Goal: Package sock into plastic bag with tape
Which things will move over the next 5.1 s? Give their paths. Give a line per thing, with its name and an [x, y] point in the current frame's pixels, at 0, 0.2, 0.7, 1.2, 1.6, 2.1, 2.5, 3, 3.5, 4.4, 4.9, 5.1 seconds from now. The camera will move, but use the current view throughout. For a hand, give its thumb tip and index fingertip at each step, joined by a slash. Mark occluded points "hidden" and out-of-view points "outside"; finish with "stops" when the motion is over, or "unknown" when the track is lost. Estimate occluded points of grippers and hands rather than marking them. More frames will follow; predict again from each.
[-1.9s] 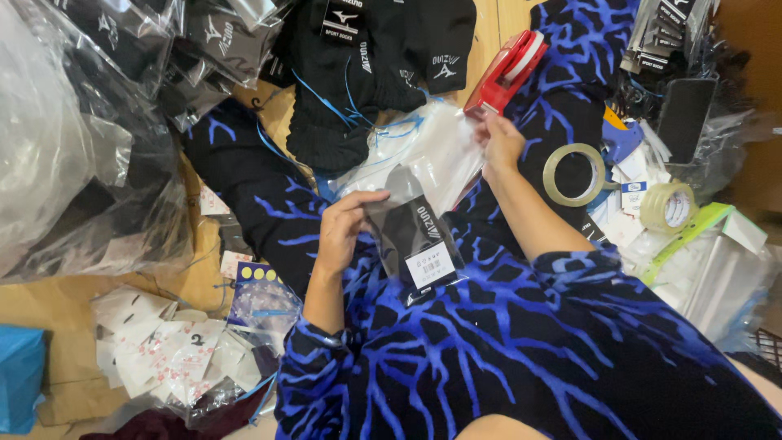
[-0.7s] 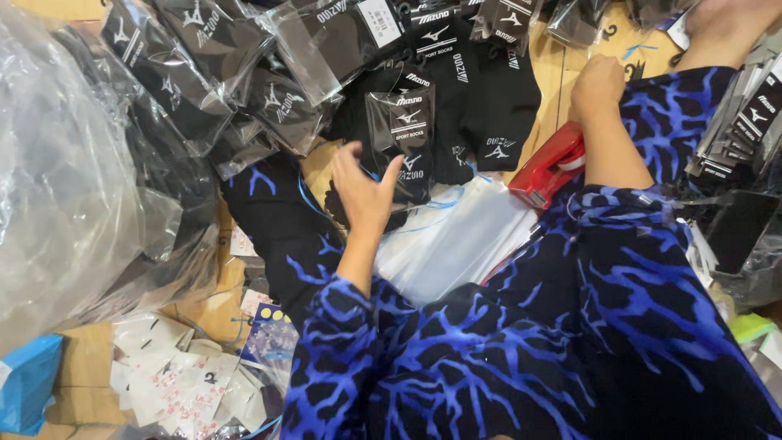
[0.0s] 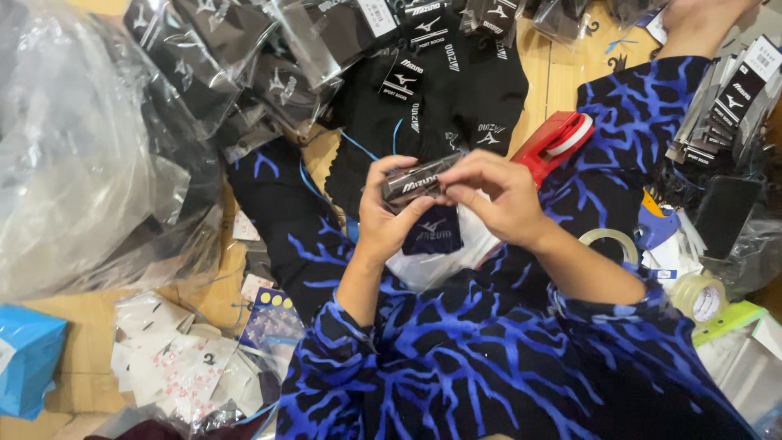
black sock pair in clear bag: [426, 210] [424, 219] [438, 252] [421, 231] [210, 60] stops
stack of black socks: [486, 88] [486, 88] [486, 88] [486, 88] [477, 97] [597, 71] [442, 95] [449, 111] [466, 113] [478, 98] stops
black Mizuno sock pair: hidden hidden hidden hidden hidden hidden hidden [449, 118] [465, 119] [475, 107] stops
left hand: [414, 196]/[392, 160] [443, 237]/[433, 207] [451, 266]/[454, 252] [413, 218]/[416, 202] [456, 131]/[459, 89] [445, 142]/[449, 117] [413, 144]/[426, 114] [380, 106]/[372, 120] [363, 118]/[352, 112] [415, 98]/[421, 107] [475, 37]/outside [478, 37]/[460, 6]
right hand: [444, 188]/[439, 177] [456, 228]/[458, 215] [450, 264]/[451, 266] [468, 181]/[470, 173] [472, 87]/[521, 59] [605, 33]/[605, 11] [445, 99]/[462, 69] [446, 118]/[478, 100] [488, 104]/[505, 86] [618, 59]/[613, 54] [598, 35]/[593, 22] [596, 36]/[596, 32]

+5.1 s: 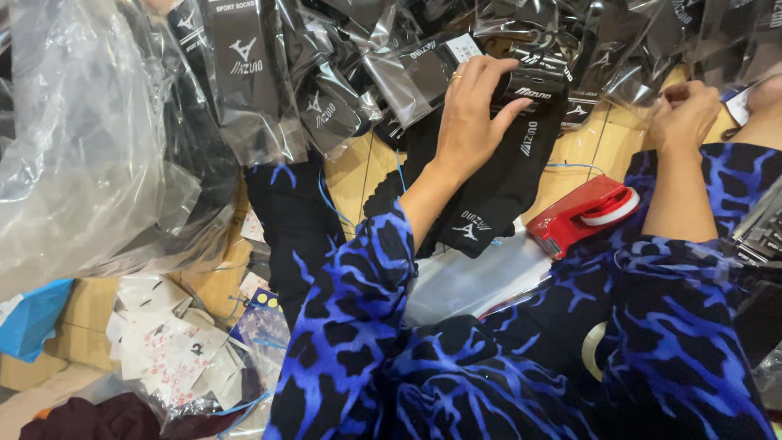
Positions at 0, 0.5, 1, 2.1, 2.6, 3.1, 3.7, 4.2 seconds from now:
black Mizuno sock pair: [505, 165] [506, 174] [504, 176] [497, 161] [485, 189] [482, 187] [426, 341] [423, 346]
clear plastic bag: hidden hidden hidden hidden hidden [442, 278] [333, 243] [399, 353]
left hand: [528, 98]/[516, 64] [527, 132]/[522, 114] [513, 135]/[523, 121] [460, 285]/[444, 280] [432, 269]/[432, 248] [448, 295]/[447, 288] [298, 252]/[315, 251] [346, 425]/[423, 330]
right hand: [663, 98]/[664, 94] [651, 94]/[653, 68] [549, 126]/[554, 127] [474, 234]/[462, 229] [490, 198]/[497, 202] [481, 196]/[515, 187] [439, 376]/[418, 357] [431, 377]/[430, 350]

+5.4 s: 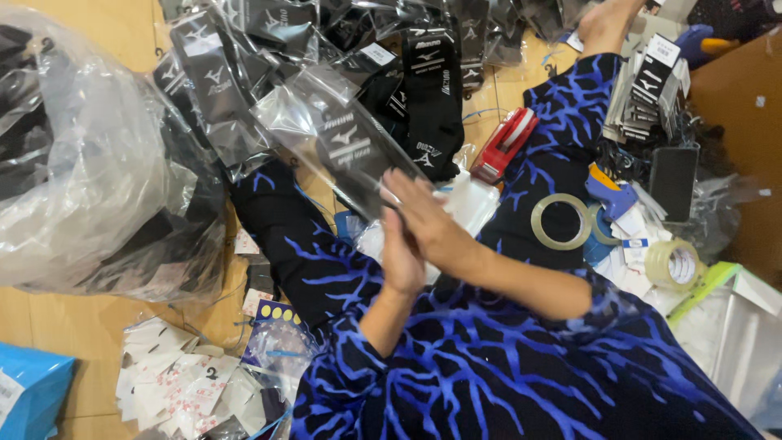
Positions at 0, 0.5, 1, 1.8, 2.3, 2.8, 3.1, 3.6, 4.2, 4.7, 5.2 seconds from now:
black Mizuno sock pair: [363, 161] [400, 207] [406, 249] [419, 262] [422, 244] [442, 267] [427, 259] [431, 254] [380, 101] [294, 119] [448, 255]
clear plastic bag: [336, 137] [389, 202] [404, 247] [418, 265] [422, 244] [440, 256] [424, 254] [429, 251] [374, 99] [294, 119] [444, 250]
left hand: [387, 204]/[415, 183] [346, 213]/[408, 206] [403, 210]/[396, 206] [424, 229]/[415, 211] [416, 251]/[429, 249] [400, 217]/[411, 206] [376, 224]/[391, 223] [382, 227]/[402, 222] [275, 161]/[251, 148] [282, 139]/[276, 149] [401, 216]/[415, 199]
right hand: [406, 221]/[379, 192] [437, 260]/[417, 256] [411, 309]/[403, 302] [425, 196]/[438, 199] [453, 257]/[423, 246] [450, 207]/[445, 199] [494, 160]/[509, 157] [471, 182]/[472, 185] [392, 110]/[405, 83] [344, 166]/[361, 97] [450, 185]/[442, 181]

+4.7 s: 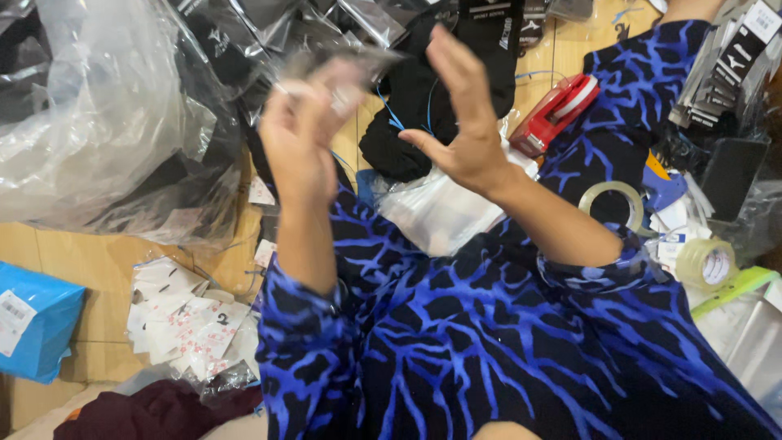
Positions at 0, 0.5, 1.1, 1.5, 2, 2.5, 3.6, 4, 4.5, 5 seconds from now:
black Mizuno sock pair: [342, 67] [488, 242] [471, 259] [470, 252] [394, 111] [314, 52] stops
clear plastic bag: [342, 67] [485, 236] [471, 259] [471, 248] [394, 111] [314, 52] stops
black Mizuno sock pair: [489, 49] [489, 49] [489, 49] [489, 49] [489, 49] [489, 85] [502, 101] [476, 234] [466, 268] [428, 206]
clear plastic bag: hidden hidden hidden hidden hidden [461, 205] [438, 141] [359, 137] [372, 130] [386, 127]
left hand: [327, 91]/[319, 102] [452, 195]/[469, 177] [423, 221]/[446, 221] [443, 225]/[454, 217] [385, 156]/[403, 151] [445, 207]/[432, 183] [417, 148]/[444, 160] [355, 132]/[356, 140] [379, 159]/[380, 153] [362, 168]/[418, 138]
right hand: [394, 130]/[431, 49] [511, 166]/[502, 159] [537, 129]/[541, 126] [506, 145]/[500, 148] [477, 162]/[498, 161] [467, 138]/[457, 124] [490, 105]/[520, 89] [468, 216]/[457, 193] [466, 236]/[452, 218] [437, 253]/[425, 222]

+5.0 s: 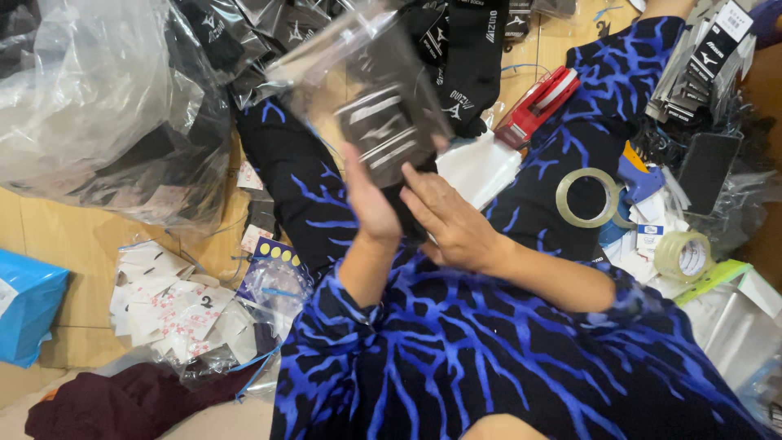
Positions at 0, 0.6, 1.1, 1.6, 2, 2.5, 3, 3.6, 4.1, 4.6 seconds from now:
black Mizuno sock pair: [391, 153] [398, 117] [439, 145] [464, 213] [442, 188] [464, 228] [467, 224] [477, 230] [328, 73] [328, 73]
clear plastic bag: [364, 98] [394, 102] [451, 167] [465, 238] [447, 212] [476, 214] [473, 213] [483, 221] [328, 76] [328, 76]
left hand: [341, 139]/[396, 113] [391, 154]/[386, 128] [385, 142]/[431, 154] [473, 220]/[461, 192] [405, 172]/[414, 180] [410, 176]/[430, 172] [407, 193]/[430, 188] [432, 187]/[413, 128] [431, 187]/[426, 171] [423, 178]/[421, 177]
right hand: [413, 225]/[399, 190] [426, 224]/[400, 184] [457, 238]/[448, 234] [472, 112]/[474, 123] [471, 208]/[460, 196] [473, 172]/[455, 166] [522, 129]/[514, 130] [447, 192]/[471, 182] [449, 118]/[439, 114] [455, 106]/[450, 83]

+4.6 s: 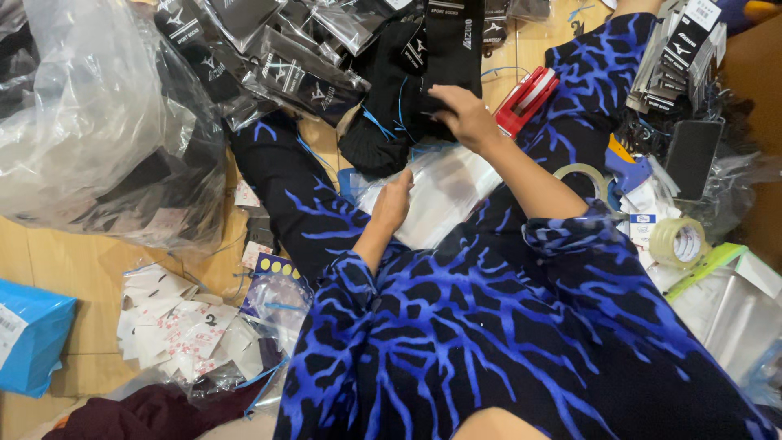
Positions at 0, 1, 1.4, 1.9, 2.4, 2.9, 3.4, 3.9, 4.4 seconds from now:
black Mizuno sock pair: [452, 64] [439, 100] [418, 201] [411, 178] [366, 145] [400, 147] [401, 174] [404, 246] [460, 179]
clear plastic bag: [440, 196] [366, 120] [338, 123] [376, 95] [332, 95] [397, 147] [406, 183] [408, 249] [458, 187]
left hand: [412, 184]/[410, 184] [337, 126]/[344, 136] [334, 132]/[330, 140] [363, 160]/[425, 125] [321, 160]/[350, 100] [416, 170]/[438, 162] [361, 136]/[388, 130] [413, 189]/[401, 149] [447, 235]/[436, 221]
right hand: [436, 113]/[429, 91] [452, 107]/[471, 92] [441, 200]/[417, 179] [418, 177]/[426, 174] [406, 211]/[370, 188] [422, 221]/[405, 187] [436, 261]/[428, 261] [414, 190]/[415, 171] [498, 93]/[505, 100]

